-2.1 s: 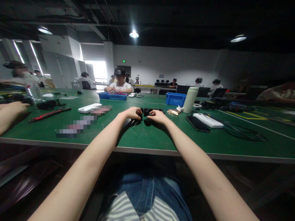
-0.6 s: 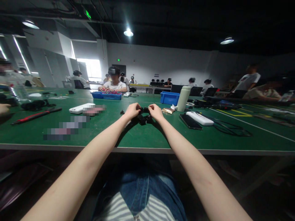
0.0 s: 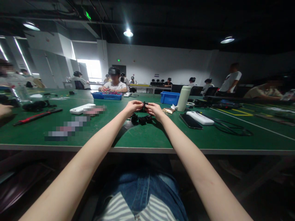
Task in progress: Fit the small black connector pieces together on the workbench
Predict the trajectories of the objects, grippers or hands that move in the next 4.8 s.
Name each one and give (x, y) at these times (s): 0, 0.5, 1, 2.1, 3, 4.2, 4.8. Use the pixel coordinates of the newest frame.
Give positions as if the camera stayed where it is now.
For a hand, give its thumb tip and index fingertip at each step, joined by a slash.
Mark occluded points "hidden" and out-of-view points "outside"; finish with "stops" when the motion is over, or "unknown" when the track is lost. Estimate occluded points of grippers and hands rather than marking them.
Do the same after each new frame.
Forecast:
left hand: (145, 105)/(142, 104) (141, 109)/(140, 107) (144, 104)/(145, 106) (130, 108)/(128, 105) (132, 108)/(132, 108) (144, 108)/(145, 105) (143, 107)/(142, 102)
right hand: (145, 106)/(145, 104) (147, 106)/(147, 104) (146, 106)/(146, 104) (143, 114)/(143, 113) (153, 114)/(151, 113) (144, 106)/(145, 103) (144, 107)/(145, 103)

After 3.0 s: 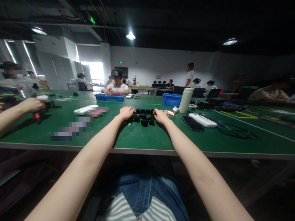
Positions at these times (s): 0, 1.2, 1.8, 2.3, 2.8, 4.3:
small black connector piece: hidden (146, 108) (142, 107) (132, 105) (130, 107) hidden
left hand: (134, 109)/(134, 109) (147, 109)/(147, 107) (145, 109)/(144, 104) (139, 106)/(133, 103) (136, 110)/(129, 105) (129, 110)/(125, 108)
right hand: (155, 116)/(153, 114) (146, 108)/(147, 105) (146, 109)/(147, 105) (155, 115)/(152, 113) (152, 117)/(149, 113) (162, 115)/(160, 112)

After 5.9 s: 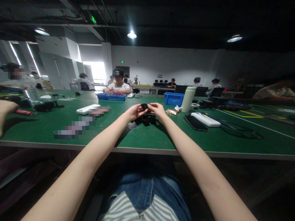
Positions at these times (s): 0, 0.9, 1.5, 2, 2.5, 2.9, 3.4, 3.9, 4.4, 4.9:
small black connector piece: (144, 107) (144, 107) (146, 105) (143, 106) (128, 109) (135, 107) hidden hidden hidden hidden
right hand: (147, 104)/(149, 104) (143, 111)/(145, 104) (145, 109)/(147, 102) (143, 110)/(144, 104) (153, 113)/(155, 106) (143, 116)/(144, 110) (153, 109)/(153, 105) (159, 111)/(158, 107) stops

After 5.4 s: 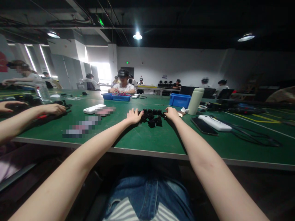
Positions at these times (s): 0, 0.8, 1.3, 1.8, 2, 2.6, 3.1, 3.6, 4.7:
small black connector piece: hidden (145, 104) (146, 108) (144, 105) (146, 108) (149, 106) (147, 105) (139, 104) (129, 112)
left hand: (143, 111)/(137, 109) (149, 104)/(148, 101) (146, 103)/(148, 107) (143, 102)/(146, 105) (145, 102)/(147, 106) (150, 103)/(152, 107) (147, 101)/(148, 105) (141, 102)/(138, 102) (131, 114)/(128, 112)
right hand: (166, 114)/(165, 111) (148, 102)/(149, 102) (147, 106)/(148, 106) (154, 110)/(154, 109) (156, 113)/(155, 112) (147, 110)/(147, 105) (152, 104)/(153, 101) (156, 115)/(156, 111) (160, 113)/(158, 111)

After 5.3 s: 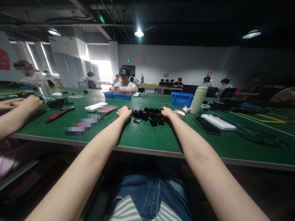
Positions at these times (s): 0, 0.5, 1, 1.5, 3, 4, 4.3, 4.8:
small black connector piece: hidden hidden hidden (148, 106) (147, 105) (132, 105) (131, 108) (128, 111)
left hand: (132, 110)/(129, 110) (133, 110)/(131, 111) (135, 110)/(133, 109) (149, 110)/(149, 103) (149, 106)/(148, 104) (135, 108)/(132, 104) (134, 110)/(131, 106) (131, 112)/(127, 111)
right hand: (161, 111)/(161, 109) (166, 112)/(165, 110) (165, 112)/(163, 108) (150, 106)/(151, 104) (149, 104)/(149, 101) (156, 110)/(159, 114) (156, 105)/(158, 109) (157, 110)/(155, 106)

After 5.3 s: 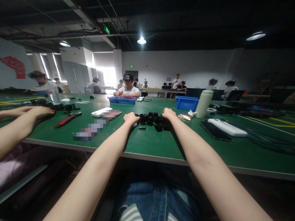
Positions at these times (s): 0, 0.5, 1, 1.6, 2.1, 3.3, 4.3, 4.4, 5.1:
small black connector piece: hidden hidden (153, 107) (151, 109) (149, 108) (148, 108) (150, 107) (145, 103) (136, 117)
left hand: (139, 117)/(135, 116) (135, 111)/(135, 108) (151, 104)/(153, 106) (152, 104)/(154, 108) (147, 104)/(150, 107) (147, 103)/(149, 107) (155, 104)/(151, 105) (154, 105)/(149, 104) (138, 121)/(137, 118)
right hand: (163, 115)/(162, 113) (163, 114)/(162, 111) (152, 107)/(153, 105) (153, 108)/(154, 107) (155, 107)/(155, 108) (153, 110)/(154, 112) (159, 106)/(159, 107) (160, 110)/(163, 110) (158, 114)/(156, 110)

